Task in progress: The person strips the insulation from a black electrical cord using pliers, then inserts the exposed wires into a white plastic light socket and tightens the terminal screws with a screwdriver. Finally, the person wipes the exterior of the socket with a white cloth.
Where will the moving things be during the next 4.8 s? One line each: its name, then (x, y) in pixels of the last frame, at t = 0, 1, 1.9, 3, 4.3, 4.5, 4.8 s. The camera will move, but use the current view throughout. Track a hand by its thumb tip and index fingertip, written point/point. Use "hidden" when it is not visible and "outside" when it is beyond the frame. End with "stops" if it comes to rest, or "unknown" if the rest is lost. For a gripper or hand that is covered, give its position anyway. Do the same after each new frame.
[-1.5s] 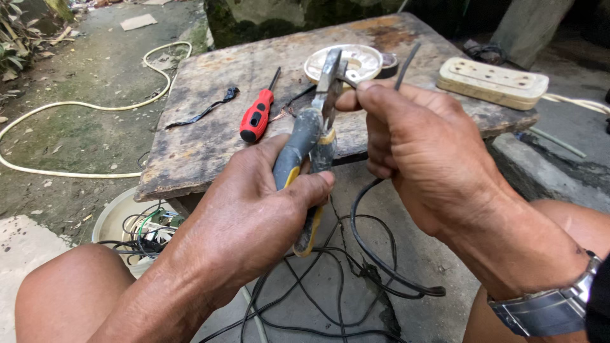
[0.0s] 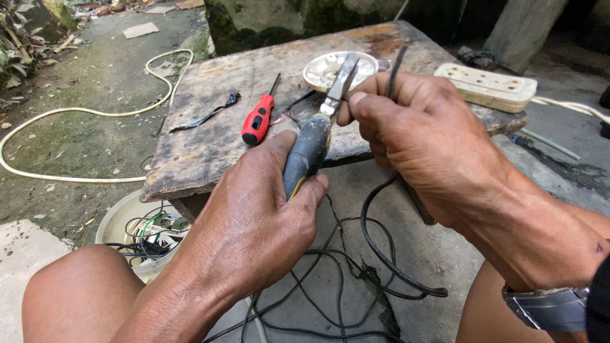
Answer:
pliers with grey and yellow handles: (313, 139) (302, 149) (299, 141) (293, 142) (295, 157) (294, 141) (295, 141)
black electrical cord: (370, 240) (424, 242) (370, 252) (331, 259) (407, 260) (367, 245) (342, 237)
left hand: (321, 179)/(305, 171) (308, 193)/(298, 188) (300, 179)/(292, 172) (286, 177)/(273, 166) (299, 191)/(283, 200) (309, 171)/(297, 168) (303, 170)/(289, 170)
right hand: (355, 105)/(345, 124) (354, 121)/(353, 147) (337, 99)/(337, 121) (331, 102)/(334, 126) (336, 125)/(335, 147) (335, 104)/(338, 130) (334, 100)/(327, 120)

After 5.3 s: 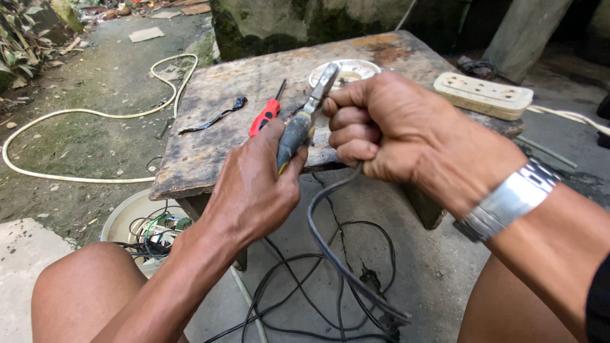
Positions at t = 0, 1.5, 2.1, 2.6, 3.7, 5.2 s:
pliers with grey and yellow handles: (298, 129) (312, 102) (307, 105) (305, 91) (306, 104) (302, 72)
black electrical cord: (326, 248) (363, 214) (355, 220) (361, 212) (413, 211) (352, 214)
left hand: (303, 152)/(289, 148) (320, 112)/(318, 121) (314, 125)/(306, 120) (317, 104)/(299, 124) (317, 127)/(296, 145) (318, 95)/(308, 107)
right hand: (322, 92)/(332, 102) (330, 79)/(341, 95) (324, 78)/(335, 95) (350, 66)/(344, 81) (355, 70)/(348, 79) (337, 31)/(368, 32)

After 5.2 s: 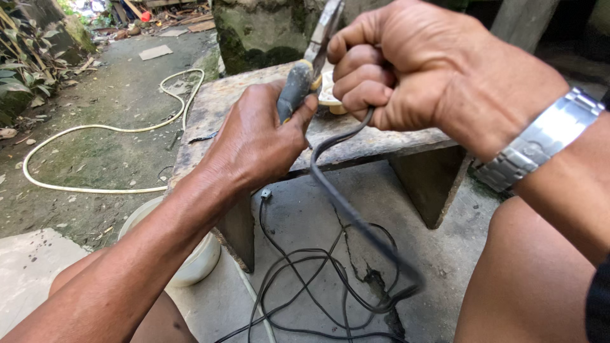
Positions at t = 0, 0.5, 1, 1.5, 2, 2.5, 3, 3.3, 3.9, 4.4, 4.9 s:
pliers with grey and yellow handles: (299, 81) (298, 100) (298, 81) (299, 84) (298, 98) (306, 103) (294, 88) (271, 78) (264, 56) (279, 73) (293, 99)
black electrical cord: (351, 214) (349, 223) (336, 223) (343, 219) (351, 215) (366, 206) (357, 208) (346, 220) (350, 232) (387, 189) (388, 183)
left hand: (316, 102)/(307, 114) (311, 114)/(293, 136) (318, 98)/(314, 120) (316, 104)/(310, 126) (309, 118)/(299, 138) (327, 113)/(321, 137) (313, 102)/(315, 129) (295, 72)/(304, 104) (304, 71)/(292, 91) (314, 89)/(310, 99) (311, 110)/(301, 136)
right hand: (331, 42)/(359, 42) (334, 64)/(328, 80) (336, 46)/(340, 49) (337, 42)/(340, 55) (332, 53)/(326, 76) (311, 60)/(332, 91) (306, 50)/(351, 75) (330, 49)/(335, 69) (311, 77)/(309, 101) (345, 53)/(333, 58) (352, 45)/(339, 58)

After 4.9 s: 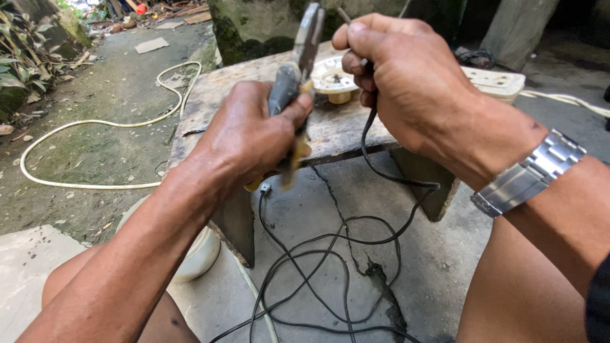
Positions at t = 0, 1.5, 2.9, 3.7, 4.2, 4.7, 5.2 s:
pliers with grey and yellow handles: (289, 91) (296, 95) (296, 111) (295, 116) (294, 122) (292, 107) (301, 103)
black electrical cord: (386, 176) (397, 169) (416, 214) (413, 215) (395, 200) (411, 173) (419, 226)
left hand: (307, 102)/(298, 129) (311, 113)/(296, 150) (319, 124)/(293, 164) (316, 127)/(287, 169) (311, 134)/(286, 166) (318, 116)/(297, 156) (333, 97)/(325, 139)
right hand: (348, 33)/(335, 47) (331, 60)/(326, 85) (341, 70)/(333, 75) (338, 75)/(329, 75) (323, 90)/(324, 108) (314, 67)/(336, 99) (321, 52)/(353, 79)

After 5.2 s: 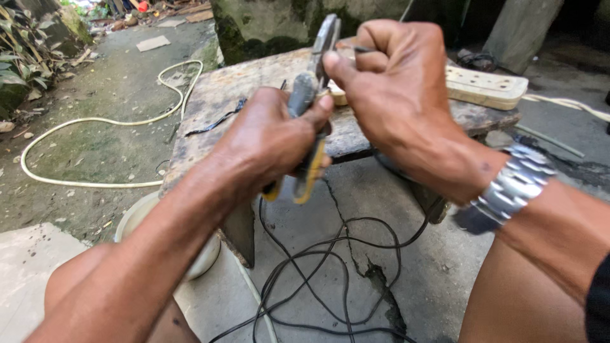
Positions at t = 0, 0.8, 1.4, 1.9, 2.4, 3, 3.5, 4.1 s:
pliers with grey and yellow handles: (306, 100) (239, 93) (234, 126) (219, 122) (226, 157) stops
black electrical cord: (421, 226) (378, 196) (363, 206) (355, 196) (358, 202) (372, 198) (390, 180) (385, 184)
left hand: (337, 96)/(328, 138) (263, 93)/(250, 136) (262, 135)/(225, 158) (243, 137)/(205, 153) (271, 54)/(274, 62) (293, 77)/(296, 63) (292, 88)/(279, 104) (299, 71)/(290, 73)
right hand: (325, 51)/(357, 77) (359, 54)/(347, 71) (321, 81)/(318, 98) (295, 71)/(298, 91) (311, 66)/(310, 82) (303, 74)/(304, 93) (295, 84)/(300, 104) (310, 71)/(318, 93)

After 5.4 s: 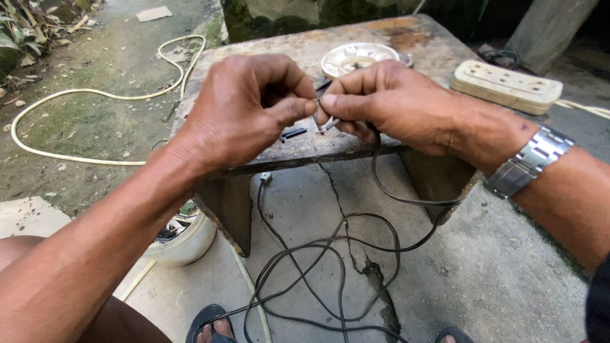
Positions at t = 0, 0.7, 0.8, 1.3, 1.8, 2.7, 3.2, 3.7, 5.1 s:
black electrical cord: (396, 197) (416, 173) (413, 172) (411, 168) (408, 169) (413, 168) (411, 169) stops
left hand: (313, 105)/(308, 99) (291, 89)/(296, 104) (295, 88)/(297, 105) (308, 79)/(304, 94) (298, 81)/(298, 100) (309, 84)/(304, 114) (311, 75)/(308, 78) (307, 82)/(293, 106) (312, 81)/(303, 109)
right hand: (322, 102)/(322, 126) (324, 105)/(350, 129) (325, 101)/(352, 128) (326, 96)/(341, 118) (323, 100)/(333, 117) (325, 102)/(340, 122) (326, 100)/(344, 124) (326, 101)/(341, 125) (339, 83)/(352, 111)

